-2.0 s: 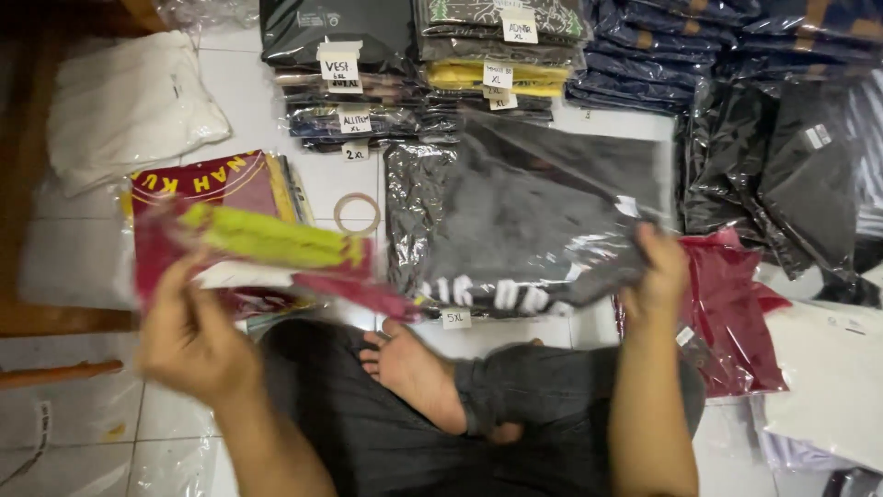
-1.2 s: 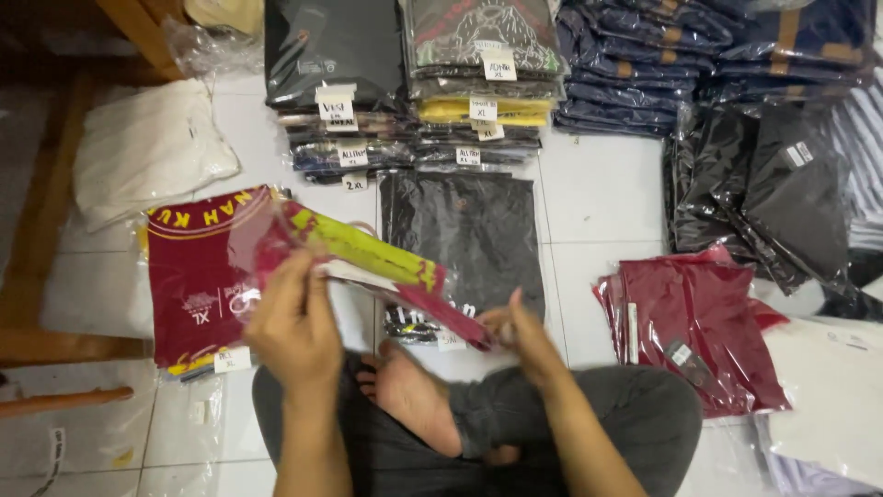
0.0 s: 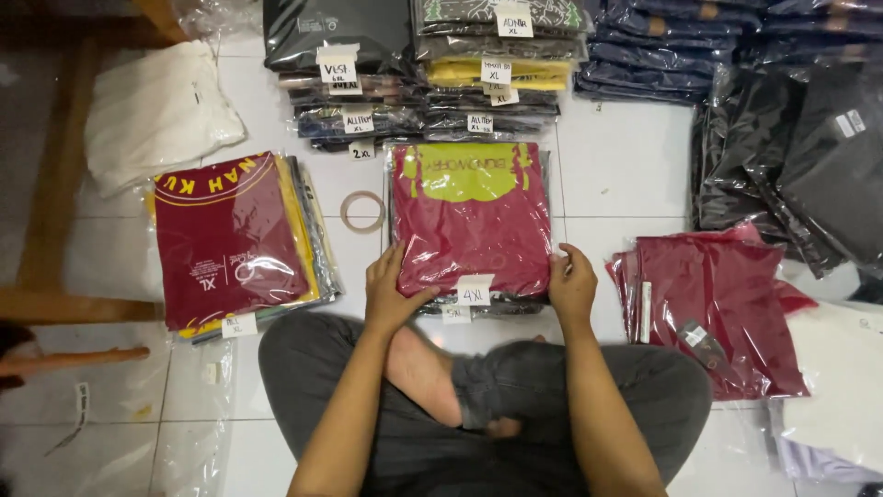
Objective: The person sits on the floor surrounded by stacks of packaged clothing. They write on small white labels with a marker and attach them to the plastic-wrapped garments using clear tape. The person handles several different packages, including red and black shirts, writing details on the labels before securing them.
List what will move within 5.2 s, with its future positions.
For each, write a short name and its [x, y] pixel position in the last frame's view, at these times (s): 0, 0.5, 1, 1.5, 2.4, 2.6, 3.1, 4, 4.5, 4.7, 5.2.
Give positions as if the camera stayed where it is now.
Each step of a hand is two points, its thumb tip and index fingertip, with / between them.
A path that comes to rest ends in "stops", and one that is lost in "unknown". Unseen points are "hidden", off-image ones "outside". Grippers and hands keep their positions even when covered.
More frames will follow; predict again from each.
bagged crimson shirt with lime print: [472, 221] [468, 229] [466, 231] [467, 233] [414, 244] [429, 247] [429, 247] [429, 247] [429, 247] hidden hidden
bagged black shirt with white lettering: hidden hidden hidden hidden [559, 243] [618, 269] [608, 267] [669, 274] [673, 275] [666, 269] [467, 224]
bagged dark grey shirts labelled 5XL: [400, 224] [400, 224] [400, 224] [400, 224] [400, 224] [400, 224] [506, 231] [507, 229] [473, 196] [367, 187] [339, 179]
left hand: [443, 292]/[403, 241] [411, 271]/[390, 242] [402, 273]/[372, 251] [393, 273]/[386, 267] [327, 272]/[328, 272] [366, 253]/[326, 250] [481, 291]/[491, 272] [496, 307]/[496, 269] [415, 238]/[412, 221] [314, 216]/[300, 209] [293, 215]/[274, 207]
right hand: [552, 255]/[559, 246] [539, 260]/[539, 264] [547, 256]/[548, 252] [559, 258]/[547, 258] [632, 264]/[638, 263] [703, 298]/[706, 303] [652, 292]/[648, 300] [707, 300]/[708, 286] [709, 298]/[714, 285] [701, 296]/[713, 262] [527, 260]/[533, 246]

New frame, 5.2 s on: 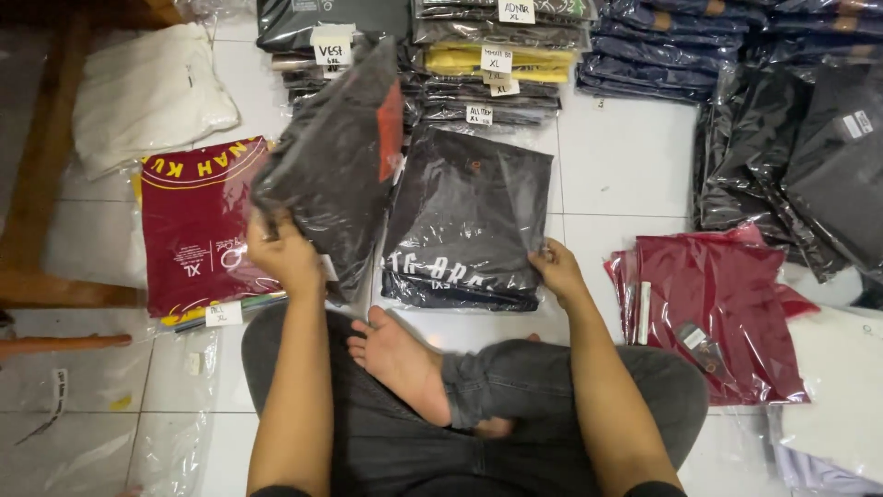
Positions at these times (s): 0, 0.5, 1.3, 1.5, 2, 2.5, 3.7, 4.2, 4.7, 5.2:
bagged crimson shirt with lime print: hidden hidden [356, 165] [417, 220] [417, 227] [421, 229] [434, 213] stops
bagged black shirt with white lettering: [469, 218] [474, 222] [494, 229] hidden hidden hidden hidden hidden hidden hidden
bagged dark grey shirts labelled 5XL: [334, 166] [347, 171] [433, 136] [525, 210] [514, 218] [519, 227] [525, 230] stops
left hand: [290, 203]/[270, 195] [297, 198]/[278, 185] [417, 231]/[415, 204] [503, 301]/[515, 269] [359, 233]/[334, 241] [378, 245]/[361, 230] [398, 287]/[374, 249] [395, 303]/[363, 253] [395, 314]/[366, 243] [383, 290]/[352, 235]
right hand: [529, 256]/[536, 242] [542, 242]/[567, 224] [515, 250]/[505, 230] [589, 219]/[544, 230] [516, 252]/[559, 226] [518, 264]/[541, 251] [542, 298]/[552, 295] [554, 282]/[547, 276] [541, 323]/[551, 275] [539, 305]/[528, 273]

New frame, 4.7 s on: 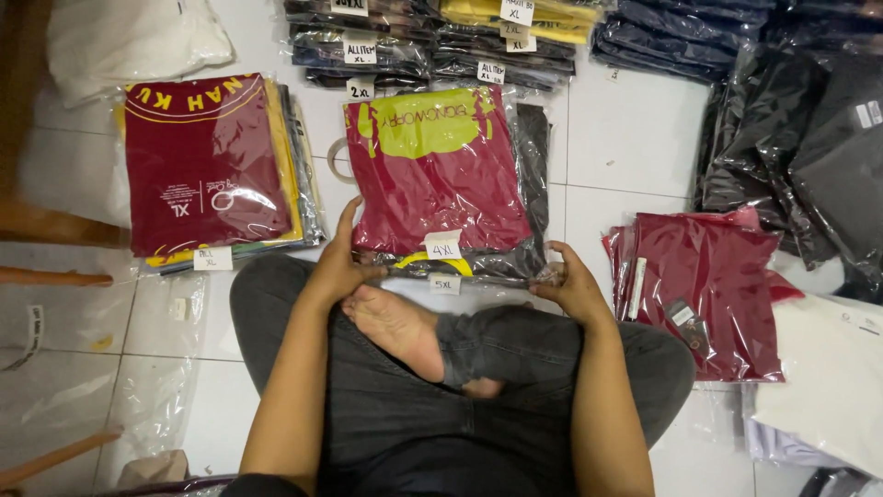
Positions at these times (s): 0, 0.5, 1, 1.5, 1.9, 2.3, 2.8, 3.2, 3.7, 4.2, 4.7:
bagged crimson shirt with lime print: [436, 171] [437, 167] [432, 166] [430, 167] [465, 167] [467, 192] [466, 199] [461, 197] [458, 192] stops
bagged dark grey shirts labelled 5XL: [531, 196] [535, 195] [530, 191] [486, 282] [486, 282] [486, 282] hidden hidden hidden hidden hidden
left hand: [387, 273]/[362, 197] [376, 249]/[347, 188] [386, 264]/[376, 226] [373, 219]/[350, 192] [396, 201]/[368, 162] [399, 242]/[375, 211] [400, 230]/[378, 221] [374, 182]/[370, 194] [388, 183]/[379, 180] [316, 181]/[325, 171] [104, 270]/[104, 269]
right hand: [532, 294]/[547, 246] [532, 275]/[526, 242] [535, 275]/[532, 267] [517, 214]/[525, 222] [547, 228]/[553, 222] [529, 260]/[546, 252] [544, 271]/[547, 246] [570, 220]/[569, 227] [527, 221]/[534, 215] [569, 261]/[594, 222] [566, 216]/[573, 211]

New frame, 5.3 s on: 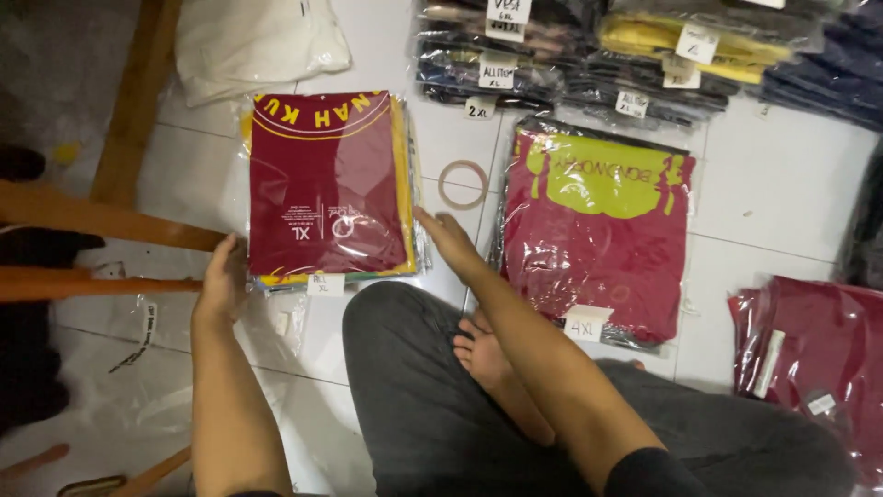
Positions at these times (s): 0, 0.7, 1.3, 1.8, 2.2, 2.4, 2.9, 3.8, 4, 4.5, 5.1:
stack of bagged shirts with maroon XL shirt on top: [328, 186] [338, 180] [633, 211] [641, 232] [651, 236] [660, 241] [617, 219] [618, 227] [617, 224] [623, 237] [687, 273]
roll of clear tape: [462, 184] [462, 184] [462, 184] [462, 184] [462, 184] [462, 184] [462, 184] [462, 184] [462, 184] [433, 226] [712, 416]
left hand: [228, 226]/[244, 235] [271, 230]/[276, 235] [518, 285]/[503, 264] [573, 260]/[547, 256] [561, 237]/[541, 193] [578, 253]/[559, 205] [502, 217]/[493, 221] [507, 236]/[513, 245] [518, 229]/[522, 238] [452, 239]/[449, 240] [706, 467]/[728, 452]
right hand: [416, 208]/[438, 216] [389, 205]/[403, 211] [715, 320]/[716, 304] [694, 284]/[682, 283] [774, 290]/[746, 246] [790, 291]/[755, 250] [728, 270]/[693, 266] [674, 254]/[668, 243] [663, 272]/[659, 259] [660, 260]/[662, 251] [758, 382]/[732, 341]

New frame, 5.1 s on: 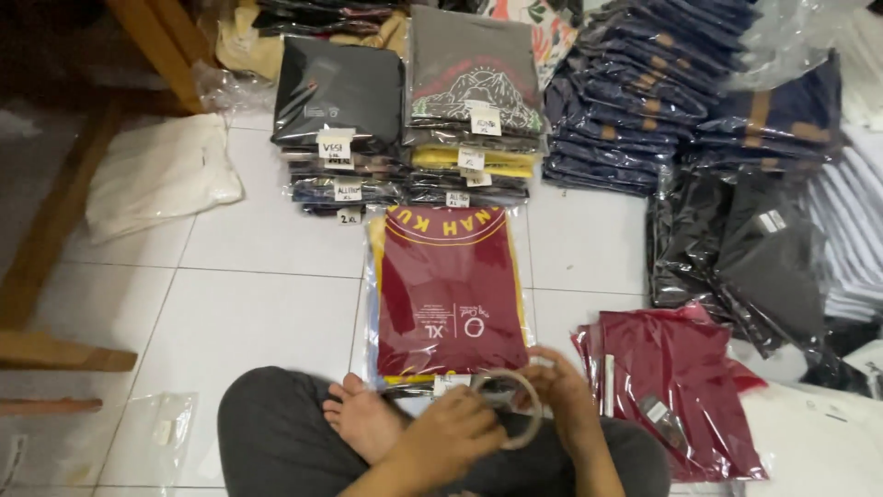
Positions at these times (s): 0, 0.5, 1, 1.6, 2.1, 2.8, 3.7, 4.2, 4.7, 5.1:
stack of bagged shirts with maroon XL shirt on top: [448, 293] [448, 293] [452, 294] [308, 275] [267, 281] [191, 237] [141, 225] stops
roll of clear tape: [505, 409] [561, 358] hidden hidden [563, 375] stops
small white paper labels: hidden hidden hidden hidden hidden [422, 333] [422, 333] [422, 345] [424, 354] [441, 353]
left hand: [487, 448]/[501, 430] [364, 305]/[357, 294] [352, 293]/[373, 306] [294, 362]/[306, 360] [269, 371]/[287, 349] [197, 323]/[220, 308] [243, 313]/[226, 307] [403, 337]/[399, 316] [411, 332]/[410, 334] [433, 361]/[425, 331]
right hand: [545, 376]/[530, 349] [560, 343]/[556, 333] [490, 268]/[499, 280] [323, 183]/[337, 193] [392, 218]/[398, 217] [295, 278]/[296, 298] [444, 346]/[456, 315] [425, 353]/[432, 324] [427, 356]/[434, 333] [440, 361]/[444, 330]

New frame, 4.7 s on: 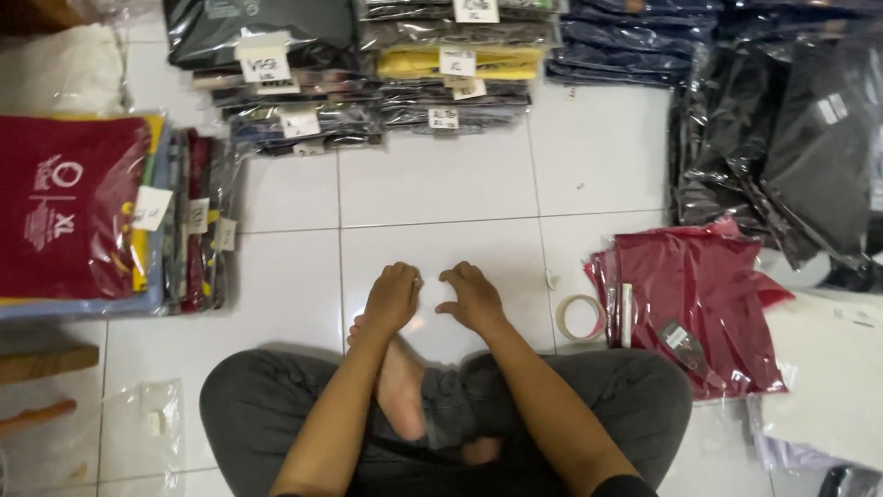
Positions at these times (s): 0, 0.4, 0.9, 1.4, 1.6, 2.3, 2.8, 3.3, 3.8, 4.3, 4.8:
small white paper labels: [430, 293] [447, 289] [446, 287] [484, 293] [658, 321] hidden hidden hidden hidden hidden hidden
white marker pen: [626, 315] [626, 315] [626, 315] [626, 315] [626, 315] [626, 315] [626, 315] [626, 315] [626, 315] [615, 261] [545, 252]
left hand: [418, 283]/[416, 284] [444, 308]/[431, 277] [444, 310]/[449, 291] [466, 317]/[445, 276] [473, 321]/[458, 323] [480, 337]/[443, 342] [467, 359]/[449, 350] [469, 374]/[455, 375] [340, 402]/[331, 363] [332, 397]/[324, 361] [333, 398]/[324, 362]
right hand: [440, 309]/[443, 283] [455, 312]/[454, 277] [450, 311]/[452, 292] [494, 310]/[499, 292] [679, 344]/[696, 334] [697, 455]/[702, 445] [613, 475]/[647, 461] [622, 463]/[649, 449] [706, 355]/[711, 347] [617, 280]/[621, 272] [545, 264]/[550, 259]

